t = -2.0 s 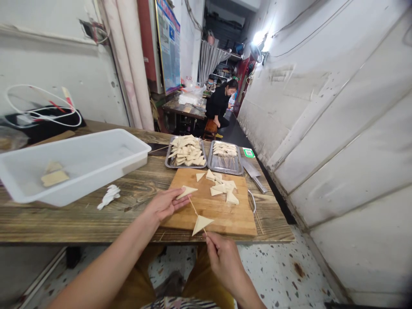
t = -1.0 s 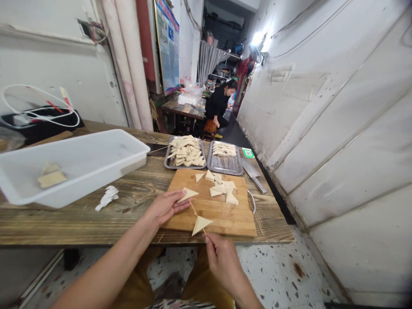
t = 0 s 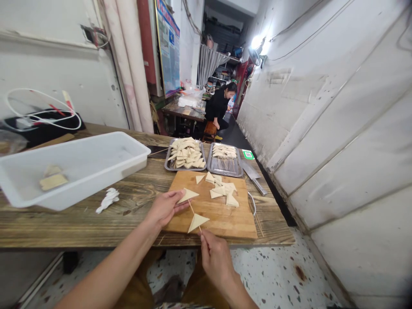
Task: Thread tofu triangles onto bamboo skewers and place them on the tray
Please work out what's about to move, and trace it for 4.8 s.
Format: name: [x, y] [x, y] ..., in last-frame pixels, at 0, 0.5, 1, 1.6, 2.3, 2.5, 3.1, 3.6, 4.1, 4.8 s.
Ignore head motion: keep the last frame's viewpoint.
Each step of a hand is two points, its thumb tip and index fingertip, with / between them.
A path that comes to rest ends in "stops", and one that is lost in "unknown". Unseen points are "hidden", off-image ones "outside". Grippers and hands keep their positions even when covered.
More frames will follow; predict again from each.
bamboo skewer: [194, 211] [194, 214] [195, 213] [194, 212] [195, 210] [196, 208] [216, 204] [218, 208] [230, 211] [207, 218]
tofu triangle: [198, 221] [199, 225] [199, 223] [197, 221] [197, 217] [198, 215] [217, 210] [219, 213] [230, 217] [208, 225]
tofu triangle: [189, 195] [187, 194] [190, 194] [190, 195] [193, 197] [195, 200] [214, 199] [216, 202] [229, 205] [205, 212]
left hand: [185, 193]/[187, 192] [184, 191]/[186, 191] [186, 192]/[188, 191] [187, 193]/[188, 193] [190, 196]/[192, 194] [194, 198]/[194, 196] [196, 184]/[195, 181] [201, 182]/[199, 178] unknown
right hand: [204, 237]/[195, 242] [205, 242]/[197, 247] [205, 240]/[196, 245] [203, 238]/[195, 238] [202, 233]/[194, 233] [203, 230]/[195, 232] [220, 224]/[213, 226] [222, 227]/[215, 228] [233, 231]/[226, 229] [214, 243]/[205, 243]

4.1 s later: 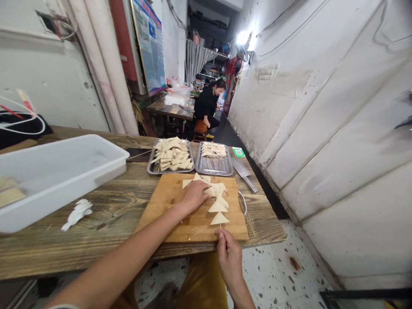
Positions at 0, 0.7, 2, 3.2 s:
bamboo skewer: [220, 213] [193, 224] [190, 223] [186, 220]
tofu triangle: [220, 220] [195, 231] [192, 231] [189, 227]
tofu triangle: [218, 207] [191, 218] [187, 217] [185, 213]
right hand: [222, 234]/[216, 233] [201, 251]/[192, 251] [198, 248]/[188, 254] [193, 245]/[185, 246]

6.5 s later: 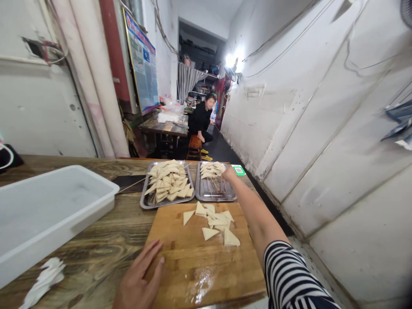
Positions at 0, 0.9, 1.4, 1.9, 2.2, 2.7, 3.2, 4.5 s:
bamboo skewer: hidden hidden hidden hidden hidden [258, 239] [277, 250] [212, 255]
tofu triangle: [209, 233] [209, 233] [209, 233] [209, 233] [209, 233] [210, 232] [206, 239] [202, 268]

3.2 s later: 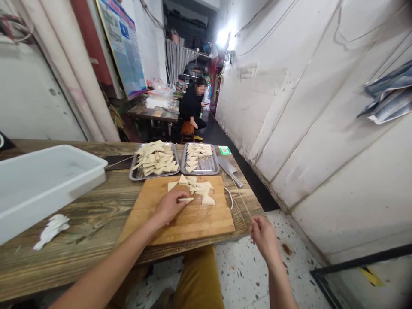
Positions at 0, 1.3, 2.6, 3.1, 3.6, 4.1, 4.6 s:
bamboo skewer: [245, 207] [188, 208] [196, 215] [189, 221] [173, 226] stops
tofu triangle: [186, 200] [179, 216] [185, 209] [176, 198] [164, 202] [165, 204] [168, 204]
left hand: [188, 200]/[187, 198] [179, 207]/[179, 200] [186, 212]/[186, 206] [176, 199]/[180, 199] [163, 199]/[166, 199] [164, 201]/[167, 201] [166, 202]/[169, 202]
right hand: [251, 219]/[248, 224] [196, 229]/[193, 231] [199, 235]/[196, 231] [193, 241]/[189, 242] [185, 251]/[177, 243] stops

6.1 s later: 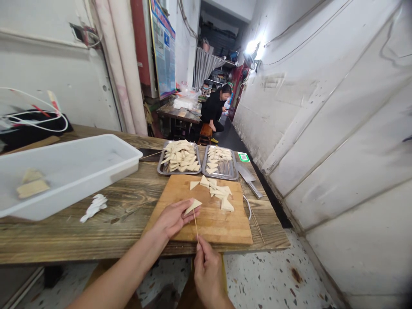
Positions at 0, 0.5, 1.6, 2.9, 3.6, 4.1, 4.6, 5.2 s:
bamboo skewer: [196, 223] [211, 210] [240, 232] [193, 224] [193, 222] stops
tofu triangle: [194, 205] [212, 217] [240, 226] [198, 237] [197, 236] [196, 236] [195, 236] [197, 233]
tofu triangle: hidden hidden [223, 200] [185, 200] [187, 200] [187, 200] [189, 202] [192, 204]
left hand: [193, 202]/[194, 201] [206, 207]/[208, 208] [225, 205]/[222, 200] [183, 200]/[186, 198] [185, 201]/[187, 199] [186, 198]/[189, 197] [188, 200]/[190, 199] [191, 202]/[193, 200]
right hand: [201, 246]/[194, 237] [215, 230]/[208, 234] [241, 240]/[234, 240] [203, 251]/[195, 256] [202, 251]/[195, 256] [201, 250]/[192, 255] [200, 252]/[190, 251] [202, 249]/[192, 250]

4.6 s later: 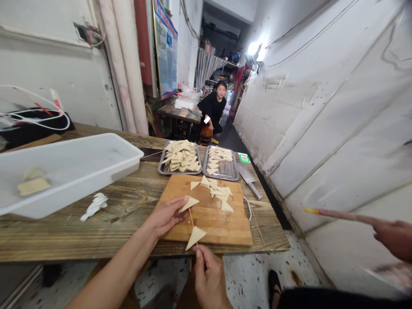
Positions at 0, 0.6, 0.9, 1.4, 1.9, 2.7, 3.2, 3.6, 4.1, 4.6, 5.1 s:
bamboo skewer: [192, 221] [195, 221] [197, 219] [225, 216] [240, 222] [237, 222] [237, 223] [208, 233] [206, 233] stops
tofu triangle: [196, 236] [198, 234] [199, 231] [225, 223] [240, 228] [237, 230] [237, 230] [211, 241] [209, 242] [208, 241] [205, 239]
tofu triangle: [190, 203] [193, 204] [196, 208] [224, 210] [239, 216] [236, 217] [237, 217] [208, 228] [205, 228] [205, 228] [202, 226]
tofu triangle: [227, 207] [227, 207] [227, 207] [226, 209] [225, 210] [222, 207] [222, 203] [199, 204] stops
left hand: [189, 200]/[191, 199] [192, 202]/[194, 200] [196, 205]/[197, 203] [213, 203]/[212, 197] [222, 213]/[226, 210] [223, 214]/[222, 204] [223, 206]/[224, 207] [198, 203]/[202, 201] [196, 204]/[200, 202] [198, 205]/[200, 202] [199, 202]/[201, 202]
right hand: [200, 253]/[190, 252] [202, 250]/[192, 250] [203, 248]/[194, 246] [226, 237]/[219, 234] [242, 241]/[235, 240] [238, 242]/[232, 242] [237, 244]/[230, 242] [216, 257]/[207, 256] [214, 257]/[205, 256] [213, 256]/[204, 257] [210, 255]/[201, 256]

